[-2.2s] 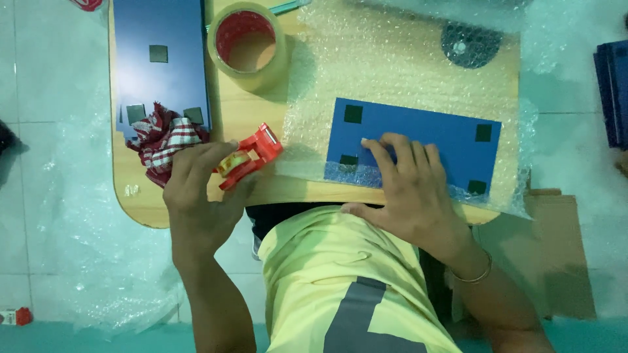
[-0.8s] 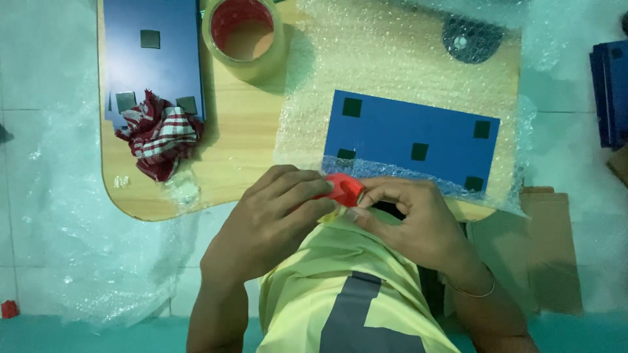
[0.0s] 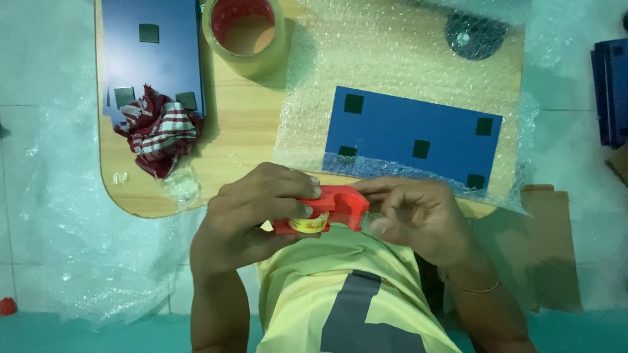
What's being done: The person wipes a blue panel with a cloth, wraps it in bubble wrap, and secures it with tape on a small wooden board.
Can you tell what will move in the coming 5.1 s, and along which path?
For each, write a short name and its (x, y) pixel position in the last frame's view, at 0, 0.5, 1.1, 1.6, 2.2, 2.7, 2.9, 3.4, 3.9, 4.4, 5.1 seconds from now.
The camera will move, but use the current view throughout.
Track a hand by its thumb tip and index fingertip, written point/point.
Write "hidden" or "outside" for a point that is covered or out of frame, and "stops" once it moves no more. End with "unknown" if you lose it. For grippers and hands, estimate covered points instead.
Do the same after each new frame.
red tape dispenser: (322, 210) (319, 216) (325, 216) (293, 205) (242, 128) (244, 136) stops
left hand: (311, 240)/(305, 216) (312, 248)/(298, 221) (318, 245)/(303, 213) (297, 231)/(272, 197) (257, 140)/(218, 109) (374, 229)/(374, 217) (387, 217)/(382, 214) (418, 198)/(423, 191) (414, 185)/(427, 170) (420, 179)/(430, 170) (415, 178)/(424, 146)
right hand: (375, 231)/(392, 232) (370, 234)/(389, 227) (372, 230)/(389, 221) (401, 204)/(403, 212) (386, 231)/(386, 211) (369, 253)/(370, 229) (386, 254)/(386, 215) (434, 196)/(447, 168) (439, 194)/(446, 188) (435, 191)/(446, 182) (435, 187)/(451, 163)

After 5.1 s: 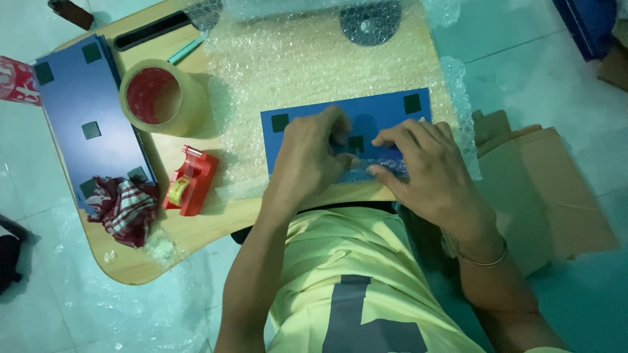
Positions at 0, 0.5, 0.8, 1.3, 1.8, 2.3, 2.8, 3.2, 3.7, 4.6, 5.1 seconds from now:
red tape dispenser: (190, 181) (190, 181) (190, 181) (190, 181) (199, 172) (227, 191) (248, 187) (241, 202) (252, 209) (258, 211) (265, 220)
left hand: (351, 166)/(344, 134) (346, 158)/(341, 130) (358, 153)/(346, 130) (353, 154)/(332, 142) (215, 205)/(170, 161) (222, 225)/(202, 215) (235, 233)/(225, 208) (235, 232)/(216, 215) (240, 234)/(224, 217) (251, 239)/(231, 224) (260, 248)/(237, 236)
right hand: (374, 169)/(378, 141) (371, 172)/(381, 144) (372, 170)/(380, 140) (386, 177)/(395, 132) (360, 179)/(376, 162) (247, 219)/(220, 194) (273, 216)/(271, 203) (286, 217)/(289, 208) (298, 217)/(306, 212) (305, 218)/(314, 213) (317, 232)/(325, 222)

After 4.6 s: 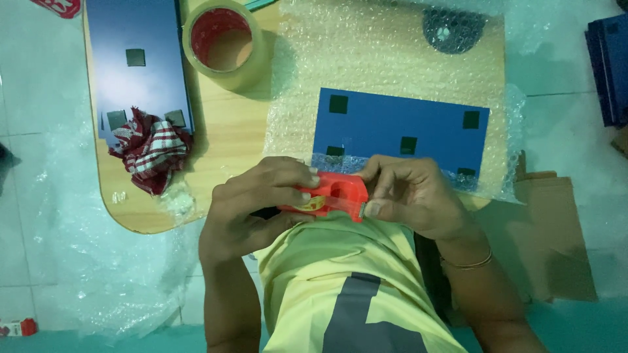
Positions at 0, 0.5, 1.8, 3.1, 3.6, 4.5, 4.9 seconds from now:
red tape dispenser: (325, 196) (330, 207) (225, 136) stops
clear bubble wrap sheet: (389, 93) (389, 93) (389, 93) (374, 98) stops
left hand: (312, 223)/(304, 203) (317, 235)/(303, 217) (372, 220)/(366, 214) (457, 186)/(458, 173) (456, 167)/(452, 164) (447, 157)/(440, 157) (448, 152)/(452, 138)
right hand: (370, 213)/(380, 209) (375, 229)/(384, 221) (371, 234)/(377, 219) (455, 194)/(458, 184) (446, 186)/(453, 189) (461, 175)/(474, 160) (448, 173)/(472, 161)

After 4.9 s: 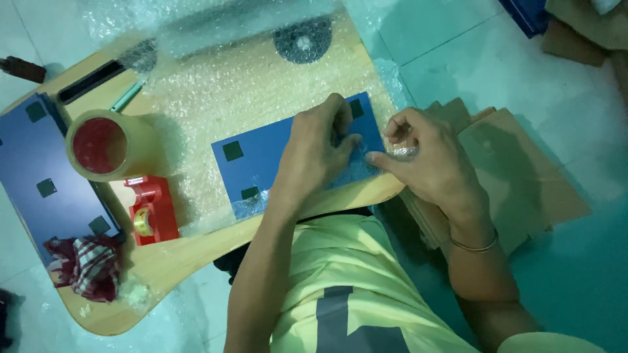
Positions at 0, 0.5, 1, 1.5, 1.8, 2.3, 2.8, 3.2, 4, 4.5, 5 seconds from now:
left hand: (355, 141)/(347, 127) (359, 145)/(350, 127) (362, 145)/(351, 128) (355, 138)/(351, 130) (274, 153)/(251, 157) (147, 213)/(103, 214) (266, 238)/(255, 216) (261, 234)/(261, 197) (269, 231)/(263, 211) (270, 230)/(262, 211) (273, 239)/(257, 212)
right hand: (367, 159)/(387, 138) (367, 160)/(382, 135) (366, 177)/(386, 127) (365, 173)/(387, 127) (381, 159)/(392, 130) (375, 166)/(393, 131) (339, 204)/(342, 176) (342, 208)/(354, 156) (318, 224)/(321, 167) (349, 200)/(366, 145) (353, 208)/(365, 137)

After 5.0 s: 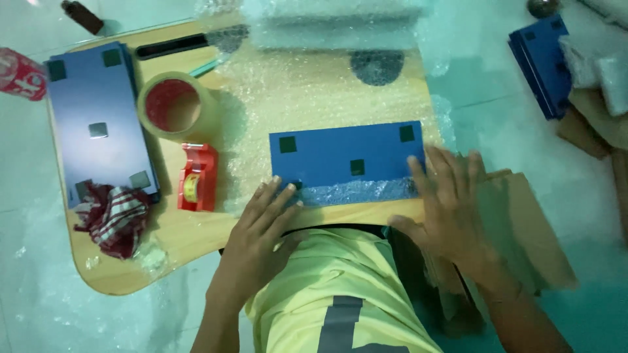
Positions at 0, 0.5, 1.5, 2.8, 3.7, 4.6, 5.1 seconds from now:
blue panel with black square pads: (347, 164) (353, 169) (354, 191) (346, 174) (346, 174) (347, 181) (348, 183)
clear bubble wrap sheet: (332, 119) (336, 121) (322, 133) (342, 140) (341, 169) (342, 181) (341, 185)
left hand: (305, 236)/(299, 206) (304, 238)/(306, 213) (304, 232)/(314, 216) (296, 150)/(306, 60) (289, 163)/(295, 129) (305, 241)/(296, 219) (290, 239)/(293, 228)
right hand: (387, 219)/(410, 159) (430, 220)/(414, 199) (463, 207)/(446, 198) (366, 134)/(348, 56) (389, 139)/(380, 118) (414, 198)/(406, 179) (413, 210)/(407, 197)

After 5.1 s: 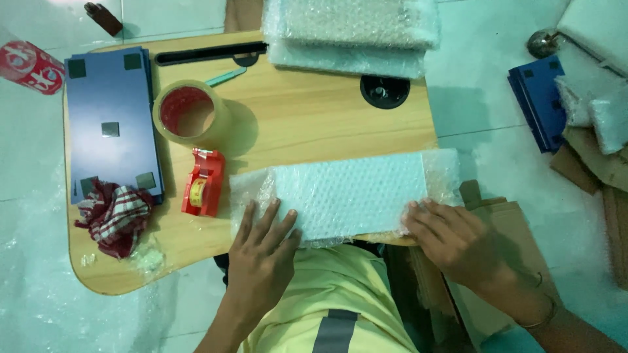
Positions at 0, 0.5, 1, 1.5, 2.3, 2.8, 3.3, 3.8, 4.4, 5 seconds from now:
blue panel with black square pads: (351, 197) (357, 194) (355, 219) (360, 212) (357, 195) (353, 195) (347, 192) (352, 190) (356, 189) (367, 186)
clear bubble wrap sheet: (345, 198) (351, 196) (342, 219) (353, 214) (351, 196) (350, 195) (341, 192) (345, 189) (351, 189) (360, 186)
left hand: (292, 247)/(297, 236) (297, 243)/(299, 229) (285, 237)/(272, 264) (282, 207)/(290, 197) (295, 168)/(294, 159) (285, 170)/(292, 157) (425, 182)/(431, 157) (440, 185)/(439, 167) (444, 186)/(442, 159) (449, 184)/(446, 161)
right hand: (413, 227)/(408, 214) (398, 245)/(409, 222) (450, 246)/(442, 233) (460, 208)/(450, 189) (454, 155)/(442, 142) (454, 148)/(452, 140) (450, 144)/(448, 144) (458, 131)/(453, 140) (488, 149)/(488, 131) (510, 146)/(492, 127)

